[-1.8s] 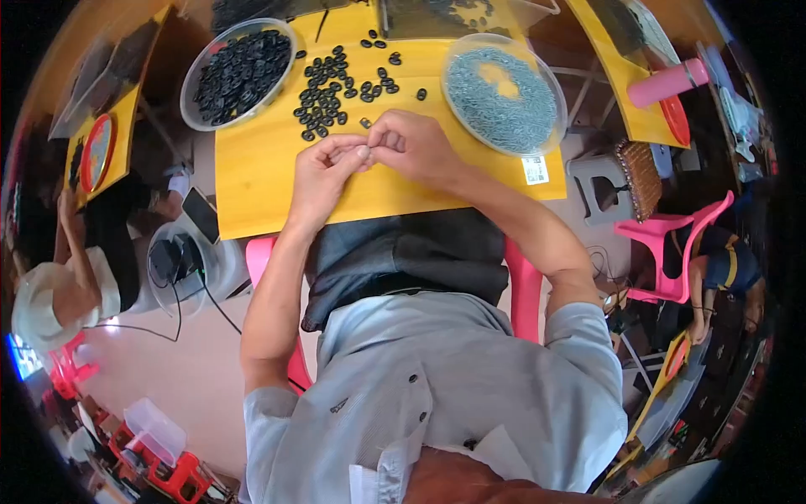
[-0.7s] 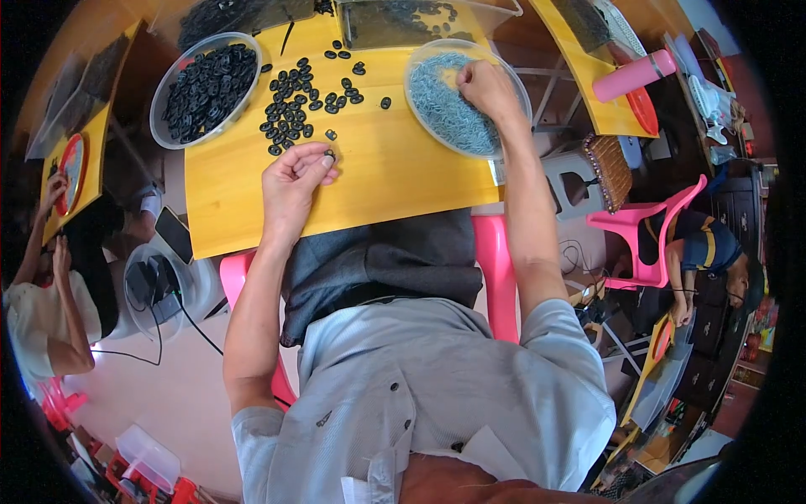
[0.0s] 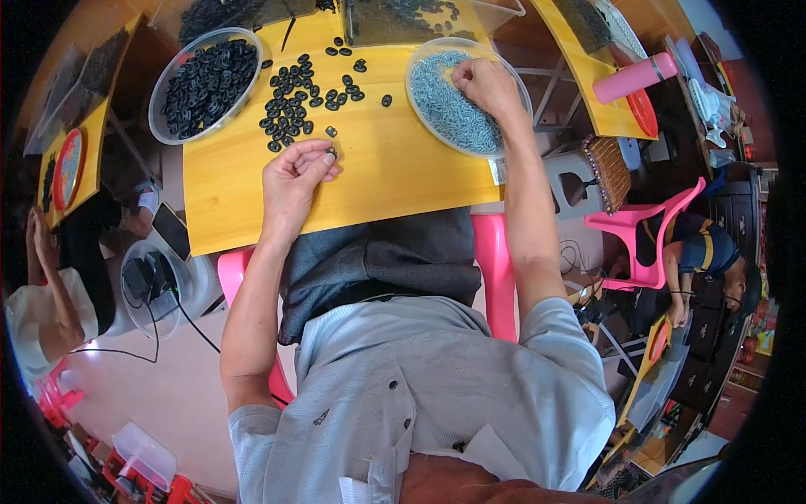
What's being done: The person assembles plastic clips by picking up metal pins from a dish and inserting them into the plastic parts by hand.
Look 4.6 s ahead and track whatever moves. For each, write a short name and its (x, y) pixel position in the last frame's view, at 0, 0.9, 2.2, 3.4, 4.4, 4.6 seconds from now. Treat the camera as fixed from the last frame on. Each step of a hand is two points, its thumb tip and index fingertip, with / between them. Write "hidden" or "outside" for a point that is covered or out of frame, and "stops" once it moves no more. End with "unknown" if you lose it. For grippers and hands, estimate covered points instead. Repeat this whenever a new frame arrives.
small metal pin: hidden (448, 76) (346, 149) (340, 150) hidden hidden
right hand: (463, 77)/(461, 75) (451, 75)/(455, 74) (354, 146)/(353, 141) (345, 149)/(345, 146) (375, 118)/(375, 113) (373, 129)/(371, 125)

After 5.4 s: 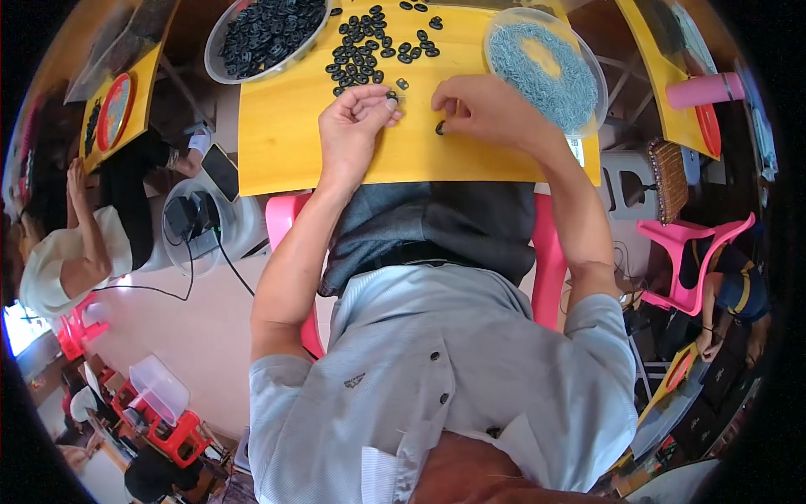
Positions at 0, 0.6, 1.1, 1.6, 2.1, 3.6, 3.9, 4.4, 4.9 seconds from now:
black oval plastic clip shell: (441, 127) (427, 102) (418, 106) (417, 95) (408, 96) stops
right hand: (452, 113)/(444, 102) (436, 101)/(428, 94) (428, 110)/(418, 100) (424, 106)/(418, 94) (418, 99)/(411, 88) (421, 94)/(414, 85) (418, 95)/(413, 89) stops

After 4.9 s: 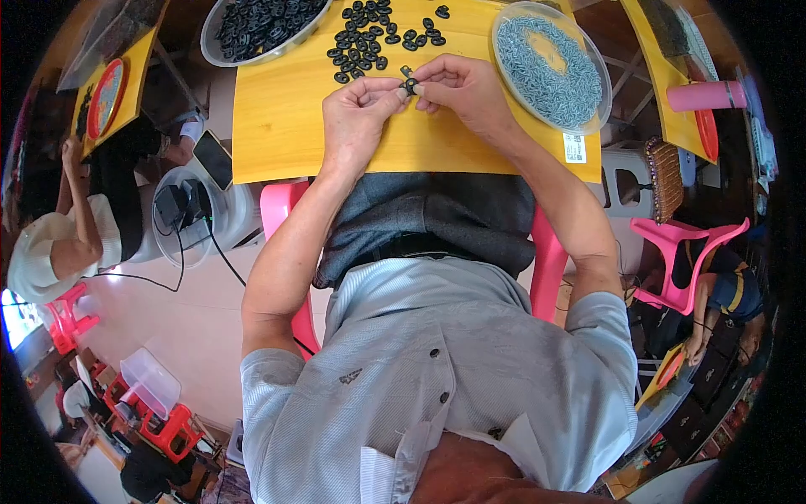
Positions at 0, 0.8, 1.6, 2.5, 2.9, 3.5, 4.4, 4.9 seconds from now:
small black plastic clip insert: (405, 86) (415, 103) (418, 114) hidden hidden hidden hidden hidden
black oval plastic clip shell: (412, 84) (416, 100) (421, 114) hidden hidden hidden hidden hidden
small black plastic clip insert: (407, 71) (407, 71) (407, 71) (407, 71) (401, 76) (394, 83) stops
left hand: (402, 90)/(400, 84) (420, 112)/(410, 87) (419, 120)/(413, 107) (424, 124)/(406, 123) (417, 110)/(405, 110) (387, 88)/(389, 81) (390, 89)/(390, 81) (384, 83)/(387, 77)
right hand: (420, 84)/(415, 80) (423, 95)/(421, 82) (425, 110)/(430, 104) (408, 41)/(407, 37) (421, 74)/(423, 66) (406, 80)/(400, 76) (564, 65)/(563, 63) (565, 60)/(564, 57)

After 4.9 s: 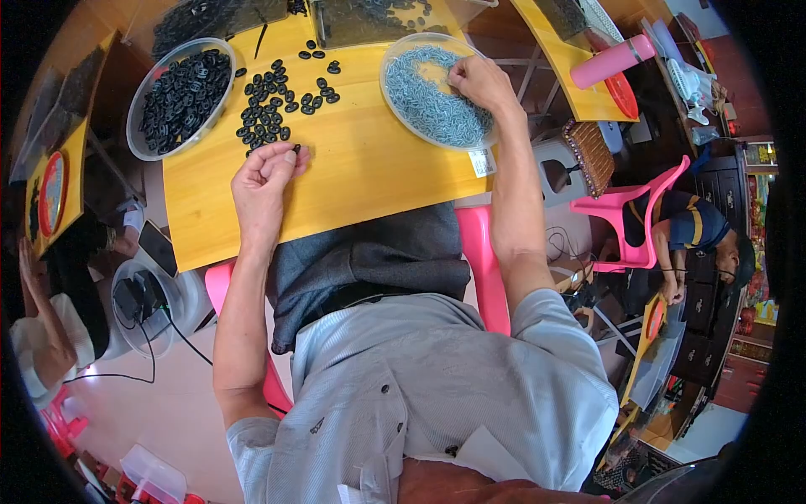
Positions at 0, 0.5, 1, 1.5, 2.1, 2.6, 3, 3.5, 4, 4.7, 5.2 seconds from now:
small metal pin: hidden hidden hidden (416, 62) (308, 148) (307, 148) (304, 146) (301, 148) (302, 146) (309, 152) hidden
right hand: (460, 79)/(458, 76) (462, 76)/(458, 72) (458, 80)/(456, 78) (421, 61)/(418, 57) (317, 145)/(314, 139) (314, 144)/(308, 140) (311, 142)/(310, 140) (306, 141)/(306, 145) (309, 145)/(308, 142) (315, 149)/(318, 152) (313, 147)/(311, 142)

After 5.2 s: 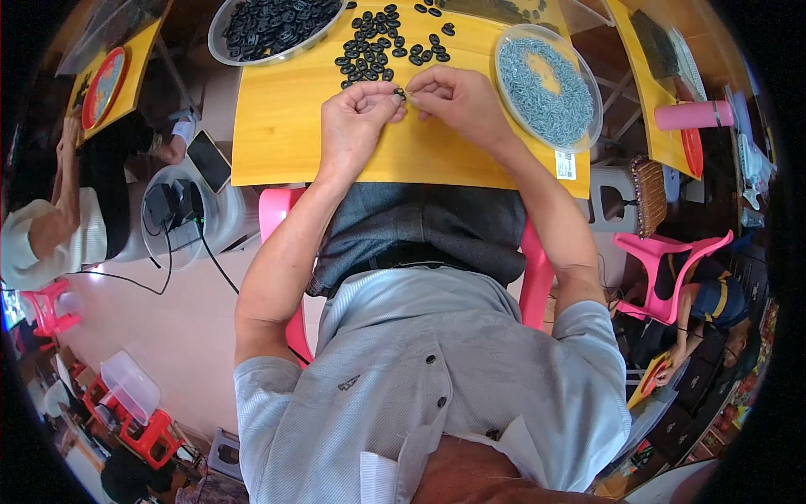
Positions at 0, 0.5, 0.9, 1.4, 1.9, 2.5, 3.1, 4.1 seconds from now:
small black plastic clip insert: (399, 93) (393, 89) (393, 89) (392, 90) (394, 93) (394, 94) (394, 94) (410, 113)
black oval plastic clip shell: (416, 59) (415, 60) (415, 75) (410, 85) (405, 90) (401, 92) (399, 93) (411, 110)
left hand: (395, 96)/(396, 90) (389, 94)/(388, 86) (389, 94)/(388, 85) (388, 95)/(389, 85) (389, 97)/(390, 87) (390, 97)/(390, 91) (390, 99)/(389, 90) (417, 123)/(408, 101)
right hand: (414, 97)/(412, 92) (429, 60)/(431, 53) (426, 75)/(427, 72) (422, 85)/(414, 83) (415, 93)/(410, 90) (413, 88)/(405, 91) (409, 90)/(405, 95) (418, 108)/(418, 114)

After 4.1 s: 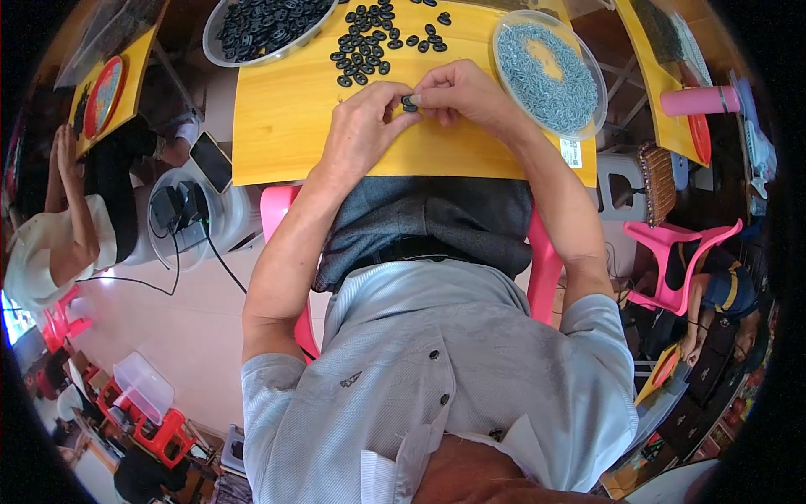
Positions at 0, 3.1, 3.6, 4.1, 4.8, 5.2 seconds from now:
left hand: (416, 115)/(406, 93) (410, 106)/(403, 102) (405, 113)/(398, 109) (402, 114)/(395, 110) (404, 112)/(397, 107) (411, 117)/(404, 112)
right hand: (416, 100)/(417, 106) (650, 452)/(675, 433) (539, 34)/(523, 89) (501, 278)/(492, 240) (531, 235)/(516, 200) (460, 14)/(446, 6)

